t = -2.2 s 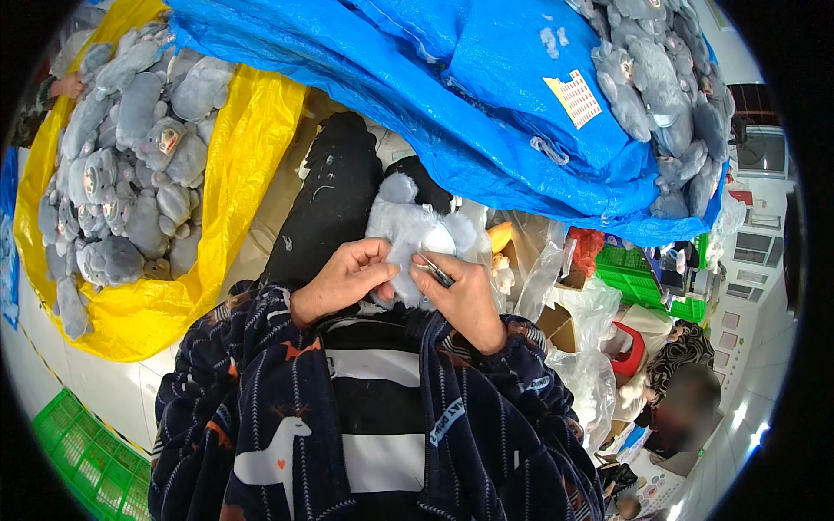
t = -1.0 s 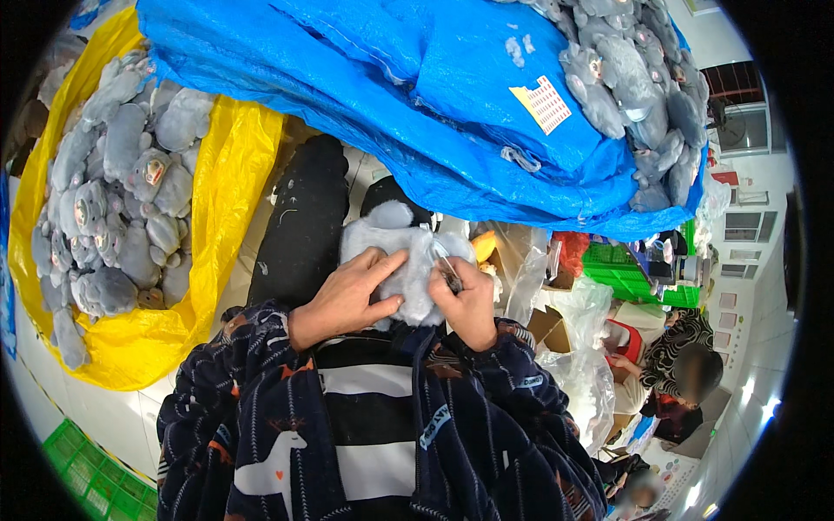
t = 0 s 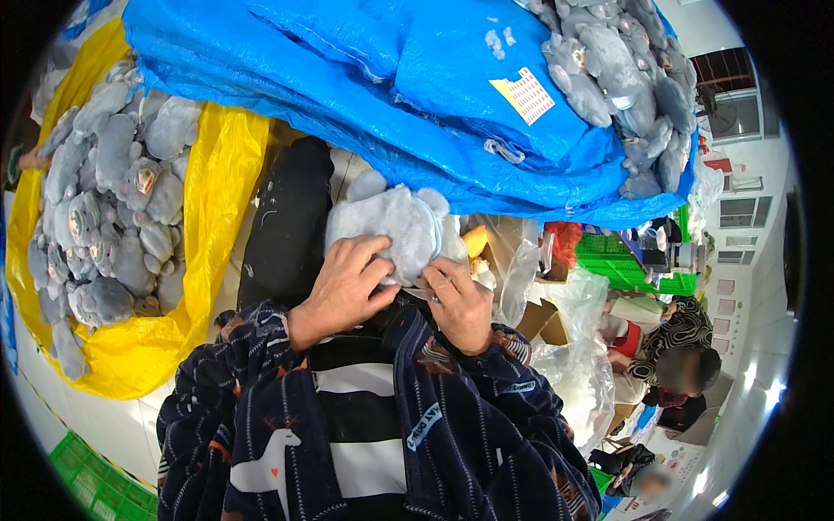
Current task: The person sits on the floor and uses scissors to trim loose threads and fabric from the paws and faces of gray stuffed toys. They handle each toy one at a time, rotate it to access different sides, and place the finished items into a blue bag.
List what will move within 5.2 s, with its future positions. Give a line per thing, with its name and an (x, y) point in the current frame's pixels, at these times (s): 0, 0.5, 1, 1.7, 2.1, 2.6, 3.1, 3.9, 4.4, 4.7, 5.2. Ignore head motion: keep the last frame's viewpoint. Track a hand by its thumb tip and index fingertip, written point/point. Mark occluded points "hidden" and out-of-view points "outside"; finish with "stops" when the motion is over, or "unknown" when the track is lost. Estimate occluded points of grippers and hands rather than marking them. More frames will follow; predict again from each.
gray stuffed toy: (388, 234) (387, 230) (378, 240) (395, 254) (362, 282) (376, 285) (369, 281) (365, 275) (352, 263) (366, 253) (372, 252)
small thread scissors: (427, 289) (418, 282) (417, 284) (429, 276) (439, 270) (483, 246) (432, 269) (426, 257) (420, 208) (441, 202) (368, 252)
left hand: (392, 290)/(387, 270) (388, 285)/(393, 247) (374, 280)/(378, 249) (367, 302)/(360, 261) (341, 294)/(343, 254) (347, 286)/(340, 260) (339, 275)/(338, 256) (336, 257)/(336, 241) (308, 206)/(316, 205) (320, 273)/(316, 253) (322, 264)/(332, 249)
right hand: (427, 290)/(428, 269) (421, 286)/(421, 269) (424, 280)/(424, 259) (372, 298)/(371, 279) (413, 287)/(417, 261) (448, 259)/(437, 266) (431, 280)/(421, 259) (424, 265)/(416, 253) (410, 215)/(399, 219) (426, 204)/(419, 209) (379, 264)/(382, 228)

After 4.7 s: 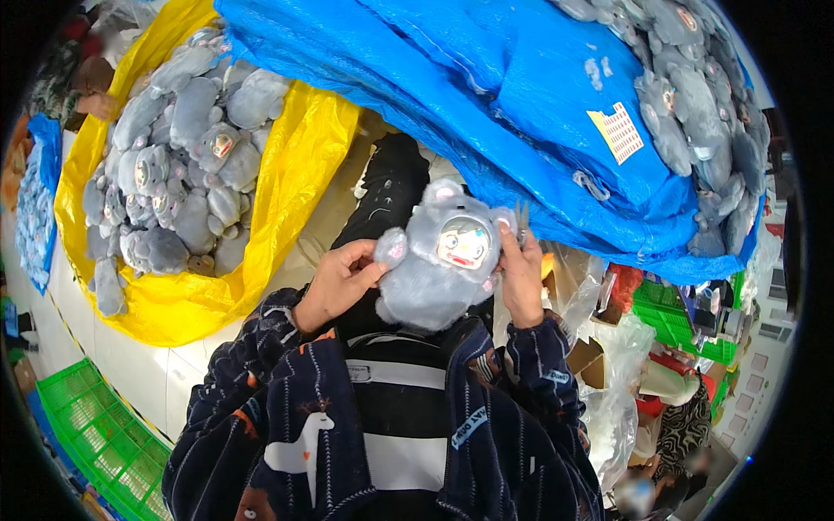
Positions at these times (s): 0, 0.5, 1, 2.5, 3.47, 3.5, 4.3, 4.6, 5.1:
small thread scissors: (521, 224) (446, 262) (434, 261) (430, 272) (497, 270) (491, 272) (504, 295) (486, 283) (492, 284)
left hand: (391, 271)/(391, 251) (396, 263)/(407, 250) (400, 272)/(417, 259) (407, 270)/(420, 255) (451, 308)/(455, 291) (456, 307)/(458, 290) (455, 293)/(458, 278) (398, 270)/(384, 249) (388, 263)/(383, 255)
right hand: (507, 224)/(499, 227) (453, 275)/(464, 241) (440, 275)/(448, 246) (408, 276)/(414, 266) (491, 277)/(493, 277) (483, 279)/(486, 277) (488, 287)/(492, 288) (466, 292)/(473, 273) (472, 287)/(478, 279)

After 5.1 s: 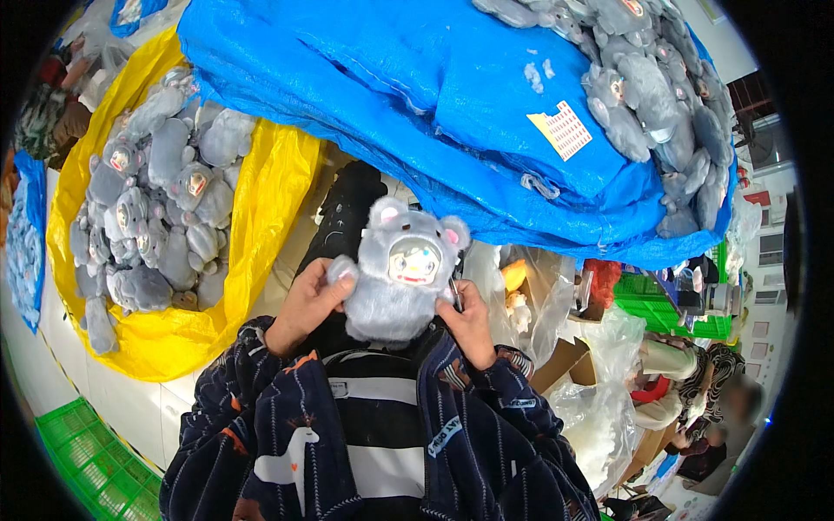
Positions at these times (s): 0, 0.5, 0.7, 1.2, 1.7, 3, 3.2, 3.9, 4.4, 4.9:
gray stuffed toy: (399, 276) (394, 277) (400, 264) (378, 245) (64, 175) hidden hidden hidden hidden hidden
small thread scissors: (456, 294) (467, 293) (466, 284) hidden hidden (475, 245) (465, 246) (459, 296) (461, 286) (499, 279)
gray stuffed toy: (615, 111) (615, 111) (615, 111) (615, 111) (617, 113) (381, 265) (379, 267) (380, 292) (389, 299) (394, 294)
left hand: (350, 284)/(346, 278) (341, 266)/(349, 261) (378, 295)/(384, 285) (363, 293)/(368, 299) (216, 212)/(219, 186) (358, 290)/(365, 260) (343, 267)/(349, 259) (344, 285)/(347, 249) (367, 283)/(366, 275) (365, 254)/(372, 257)
right hand: (437, 300)/(442, 291) (445, 293)/(457, 286) (444, 285)/(457, 277) (404, 324)/(407, 312) (629, 156)/(640, 146) (440, 258)/(447, 236) (440, 255)/(438, 237) (436, 297)/(443, 285) (439, 288)/(443, 282) (465, 276)/(464, 269)

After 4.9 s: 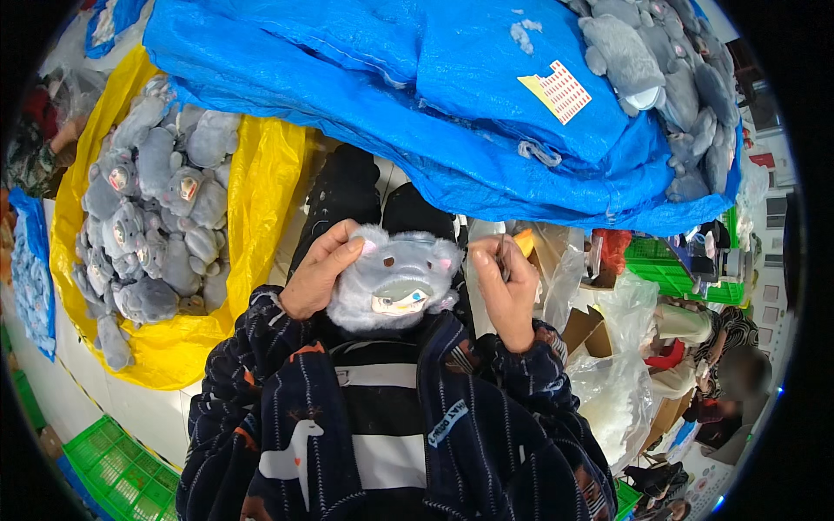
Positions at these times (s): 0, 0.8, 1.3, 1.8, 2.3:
small thread scissors: (503, 258) (447, 274) (438, 276) (462, 275) (456, 262)
gray stuffed toy: (394, 280) (389, 277) (387, 271) (380, 264) (379, 263)
left hand: (360, 241)/(367, 244) (354, 235)/(363, 236) (354, 218)/(367, 215) (302, 256)/(331, 251) (347, 271)/(354, 254)
right hand: (466, 257)/(465, 249) (444, 284)/(449, 252) (429, 279)/(434, 265) (443, 284)/(446, 272) (447, 273)/(452, 245)

